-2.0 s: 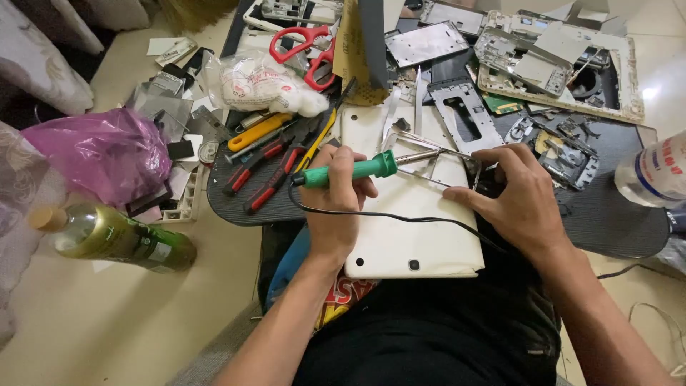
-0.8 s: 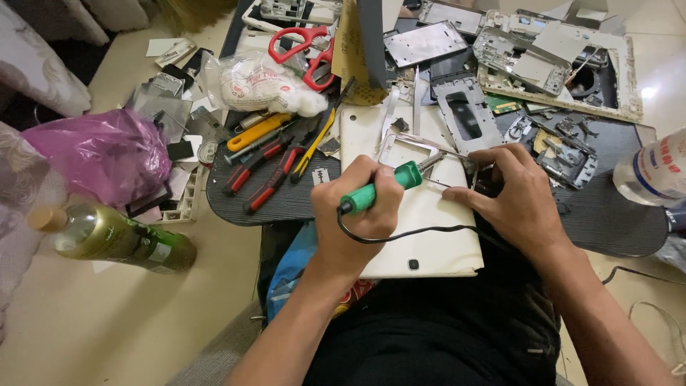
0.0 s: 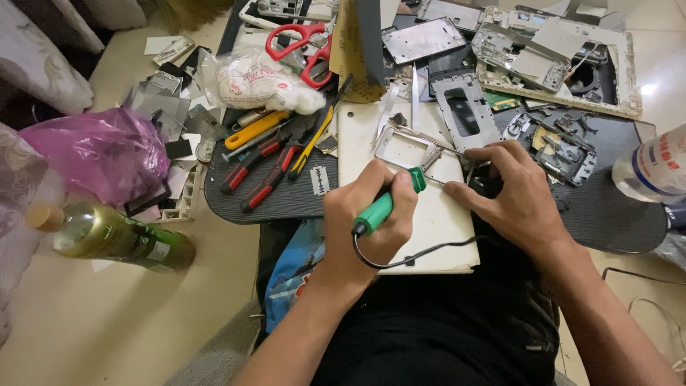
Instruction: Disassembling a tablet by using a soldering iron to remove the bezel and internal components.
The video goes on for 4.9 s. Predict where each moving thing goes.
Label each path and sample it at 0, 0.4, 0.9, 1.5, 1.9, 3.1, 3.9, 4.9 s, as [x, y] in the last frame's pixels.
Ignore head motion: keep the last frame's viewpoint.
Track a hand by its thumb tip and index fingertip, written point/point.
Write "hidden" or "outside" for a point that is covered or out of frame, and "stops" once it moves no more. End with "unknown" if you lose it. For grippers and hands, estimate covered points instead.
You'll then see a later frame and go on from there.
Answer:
green-handled soldering iron: [399, 192] [395, 193] [395, 200] [391, 201] [389, 203] [404, 207] stops
left hand: [405, 177]/[398, 196] [397, 179]/[389, 201] [400, 190]/[394, 208] [396, 206]/[391, 210] [394, 208]/[389, 207] [412, 215]/[405, 218] stops

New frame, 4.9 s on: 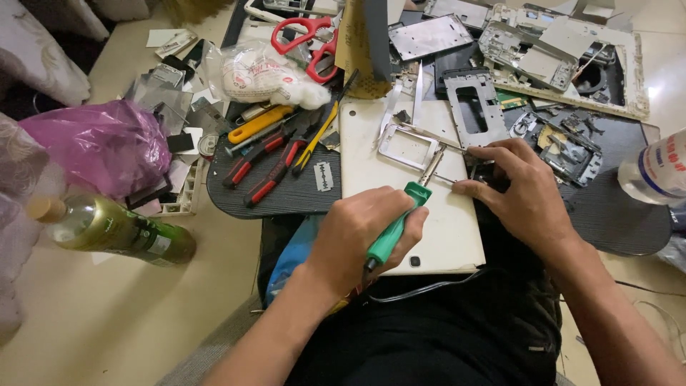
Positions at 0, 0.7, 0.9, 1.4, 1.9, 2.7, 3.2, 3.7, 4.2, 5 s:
green-handled soldering iron: [409, 204] [407, 202] [406, 204] [383, 188] [330, 137] [339, 135] [360, 163] [362, 162] [374, 155] [363, 163]
metal tweezers: hidden hidden hidden hidden hidden [498, 185] [470, 157] [469, 161] [471, 159] [474, 154]
left hand: [418, 213]/[409, 215] [416, 211]/[408, 213] [414, 212]/[408, 217] [390, 189]/[385, 189] [303, 130]/[322, 140] [332, 127]/[334, 130] [352, 146]/[355, 163] [355, 142]/[359, 160] [378, 133]/[370, 159] [358, 143]/[357, 166]
right hand: [457, 190]/[471, 154] [456, 190]/[471, 154] [455, 190]/[469, 154] [456, 188]/[467, 149] [433, 131]/[419, 118] [521, 127]/[510, 145] [474, 165]/[478, 154] [468, 169]/[472, 156] [472, 163]/[472, 152] [473, 161]/[476, 145]

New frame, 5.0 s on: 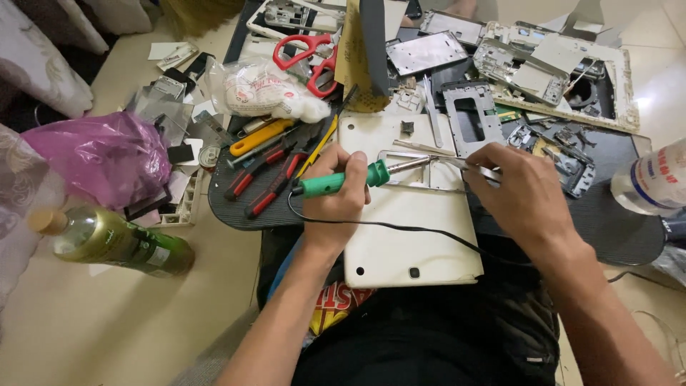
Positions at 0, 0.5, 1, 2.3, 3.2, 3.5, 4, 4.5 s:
green-handled soldering iron: [364, 177] [365, 175] [361, 174] [351, 170] stops
metal tweezers: [472, 168] [455, 160] [461, 164] [466, 172] stops
left hand: [360, 158]/[359, 180] [361, 155]/[362, 186] [358, 155]/[360, 184] [341, 145]/[343, 173] [339, 141]/[345, 169] stops
right hand: [471, 175]/[474, 159] [468, 158]/[467, 163] [462, 168]/[473, 173] [466, 174]/[477, 179] [463, 177]/[475, 183] [463, 178]/[476, 185] [463, 175]/[478, 180] [463, 175]/[475, 179]

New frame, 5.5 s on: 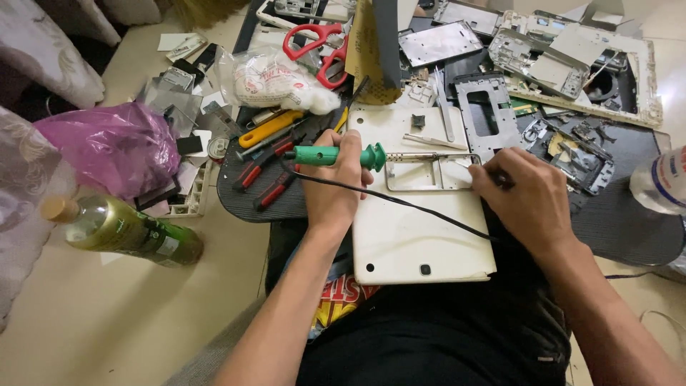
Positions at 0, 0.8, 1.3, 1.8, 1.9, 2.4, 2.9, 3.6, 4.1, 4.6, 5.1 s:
green-handled soldering iron: [361, 157] [363, 157] [363, 157] [363, 157] [363, 157] [362, 156] [364, 158] [364, 139] stops
left hand: [356, 133]/[360, 157] [357, 134]/[361, 158] [356, 135]/[360, 157] [357, 134]/[362, 158] [357, 135]/[362, 158] [356, 132]/[359, 158] [357, 131]/[359, 161] [362, 117]/[361, 141] [363, 119]/[360, 142] stops

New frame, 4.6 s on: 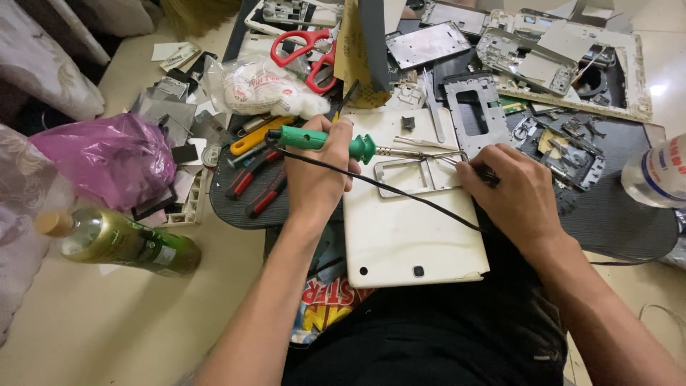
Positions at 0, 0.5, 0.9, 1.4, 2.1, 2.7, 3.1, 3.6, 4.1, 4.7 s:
left hand: [347, 122]/[348, 145] [346, 124]/[348, 147] [348, 121]/[348, 143] [346, 125]/[349, 145] [344, 125]/[344, 148] [340, 127]/[342, 148] [359, 128]/[363, 146] [347, 125]/[348, 146] stops

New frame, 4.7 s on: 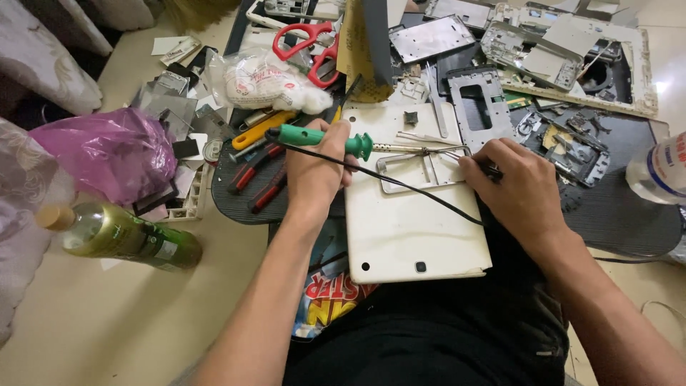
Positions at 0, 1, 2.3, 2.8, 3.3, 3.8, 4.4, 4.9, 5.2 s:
left hand: [344, 123]/[346, 142] [347, 122]/[349, 143] [348, 123]/[353, 144] [342, 119]/[347, 140] [348, 123]/[353, 144] [333, 134]/[337, 160] stops

